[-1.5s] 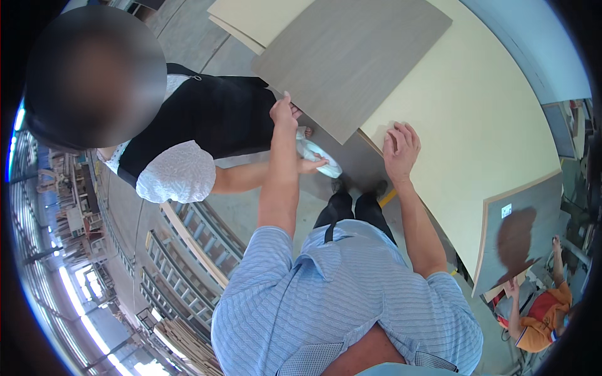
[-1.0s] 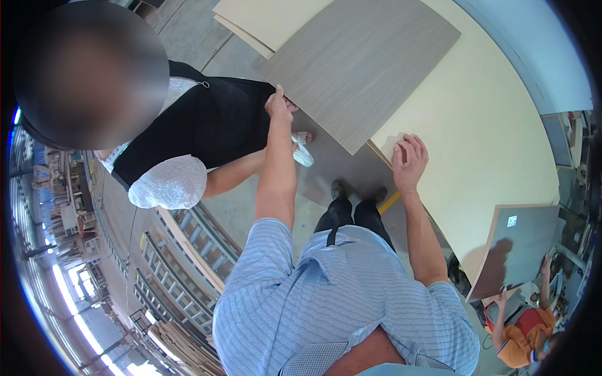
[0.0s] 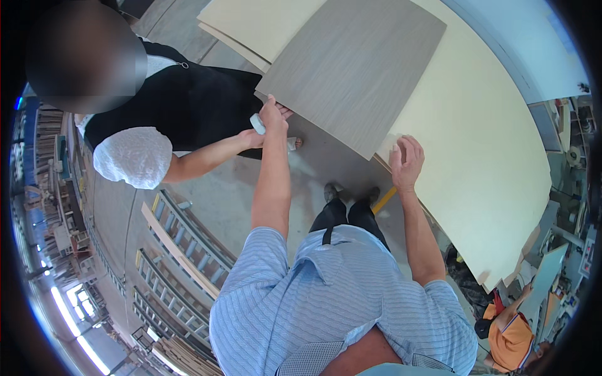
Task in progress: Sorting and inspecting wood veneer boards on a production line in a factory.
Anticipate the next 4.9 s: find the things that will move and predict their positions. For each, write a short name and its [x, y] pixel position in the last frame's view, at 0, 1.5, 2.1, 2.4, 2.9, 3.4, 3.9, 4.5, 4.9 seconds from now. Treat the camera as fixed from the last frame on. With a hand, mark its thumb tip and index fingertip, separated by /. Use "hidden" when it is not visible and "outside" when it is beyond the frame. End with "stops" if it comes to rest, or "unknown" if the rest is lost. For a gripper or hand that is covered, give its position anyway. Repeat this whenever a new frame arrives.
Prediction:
light gray-brown wood veneer board: [354, 66] [391, 93] [405, 107] [417, 101] [432, 85] [437, 86] [449, 91] [448, 88] [448, 76]
left hand: [270, 95]/[279, 96] [342, 156]/[345, 161] [365, 171]/[366, 175] [381, 167]/[383, 171] [394, 163]/[400, 166] [377, 213]/[376, 213] [346, 214]/[345, 213] [360, 218]/[359, 216] [355, 223]/[354, 220]
right hand: [397, 148]/[401, 141] [401, 198]/[395, 196] [396, 191]/[386, 189] [410, 187]/[399, 185] [423, 182]/[411, 180] [419, 170]/[409, 171] [412, 167]/[403, 173] [410, 170]/[402, 174] [405, 176]/[399, 179]

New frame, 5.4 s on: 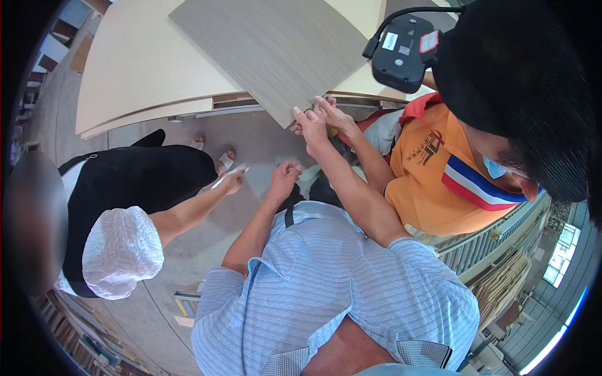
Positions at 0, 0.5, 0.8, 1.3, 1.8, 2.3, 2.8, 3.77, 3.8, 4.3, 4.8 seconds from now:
light gray-brown wood veneer board: [275, 43] [279, 43] [278, 44] [283, 46] [288, 40] [266, 27] [255, 9] [258, 23] [258, 23] [268, 33] [282, 42]
left hand: [299, 168]/[298, 169] [298, 164]/[297, 165] [298, 159]/[298, 159] [279, 115]/[276, 119] [280, 110]/[285, 118] [202, 22]/[190, 17] outside [202, 30]/[187, 21] [204, 31]/[188, 21] [214, 46]/[195, 34] [246, 71]/[234, 57]
right hand: [296, 111]/[294, 119] [303, 114]/[296, 122] [301, 120]/[296, 125] [306, 122]/[302, 126] [305, 124]/[299, 130] [308, 127]/[303, 133] [313, 130]/[309, 136] [315, 128]/[310, 131] [315, 128]/[310, 131] [321, 127]/[315, 128] [316, 120]/[312, 118]

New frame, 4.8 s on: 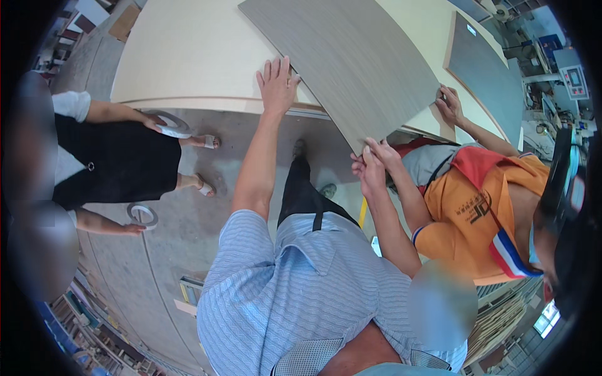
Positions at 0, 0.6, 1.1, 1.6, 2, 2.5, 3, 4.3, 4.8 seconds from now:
light gray-brown wood veneer board: [346, 55] [338, 59] [323, 62] stops
left hand: [297, 77]/[285, 58] [302, 97]/[299, 74] [299, 116]/[294, 92] [287, 160]/[284, 150] [291, 151]/[295, 149] [294, 160]/[297, 161] [289, 166]/[291, 166] [264, 189]/[266, 191] [267, 207]/[267, 210]
right hand: [366, 148]/[361, 144] [365, 145]/[363, 149] [355, 172]/[342, 171] [331, 187]/[325, 192] [327, 181]/[322, 180] [334, 198]/[331, 197] [337, 217]/[335, 215] [342, 201]/[341, 201] [351, 208]/[350, 209]

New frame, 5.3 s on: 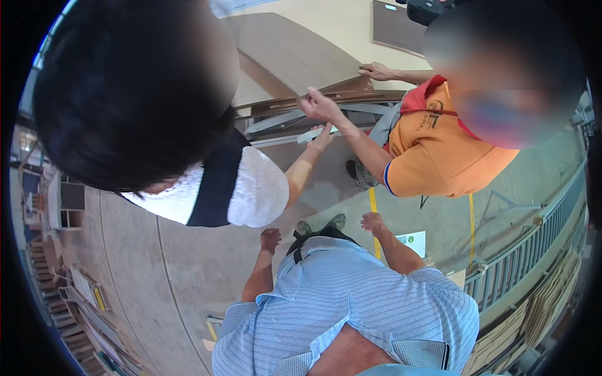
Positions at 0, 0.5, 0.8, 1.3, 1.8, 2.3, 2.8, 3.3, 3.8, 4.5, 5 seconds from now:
left hand: [277, 229]/[278, 230] [275, 234]/[274, 234] [274, 236]/[273, 237] [296, 227]/[296, 227] [296, 242]/[295, 240] [301, 241]/[301, 240] [304, 242]/[303, 241] [296, 244]/[295, 243] [309, 236]/[300, 234] [353, 189]/[359, 194] [375, 199]/[375, 202]
right hand: [364, 216]/[363, 219] [351, 221]/[351, 222] [361, 233]/[360, 233] [382, 219]/[381, 218] [376, 216]/[375, 217] [382, 217]/[381, 219] [379, 221]/[377, 220] [370, 216]/[369, 217] [375, 211]/[373, 212] [395, 236]/[392, 232] [412, 210]/[409, 211]

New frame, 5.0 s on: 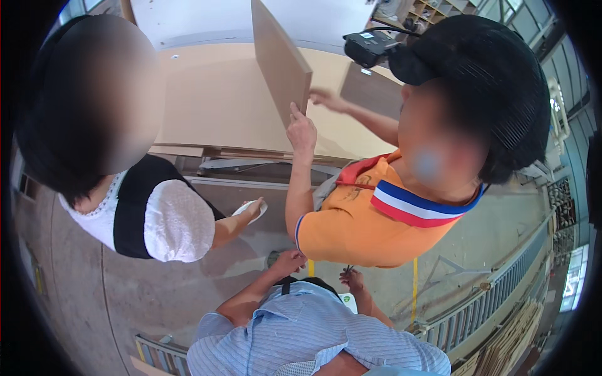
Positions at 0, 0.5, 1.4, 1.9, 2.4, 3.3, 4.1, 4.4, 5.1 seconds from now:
left hand: [306, 256]/[306, 259] [293, 264]/[294, 264] [266, 286]/[266, 287] [278, 254]/[277, 255] [270, 273]/[269, 272] [271, 267]/[270, 267] [268, 267]/[265, 263] [269, 267]/[266, 263] [278, 265]/[274, 267]

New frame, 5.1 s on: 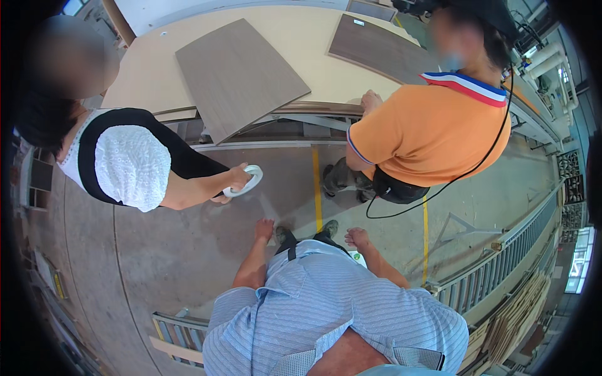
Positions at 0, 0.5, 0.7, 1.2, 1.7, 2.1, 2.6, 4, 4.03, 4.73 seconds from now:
left hand: [272, 222]/[269, 225] [268, 222]/[268, 223] [263, 221]/[263, 221] [266, 228]/[264, 226] [267, 227]/[265, 225] [259, 221]/[261, 223] stops

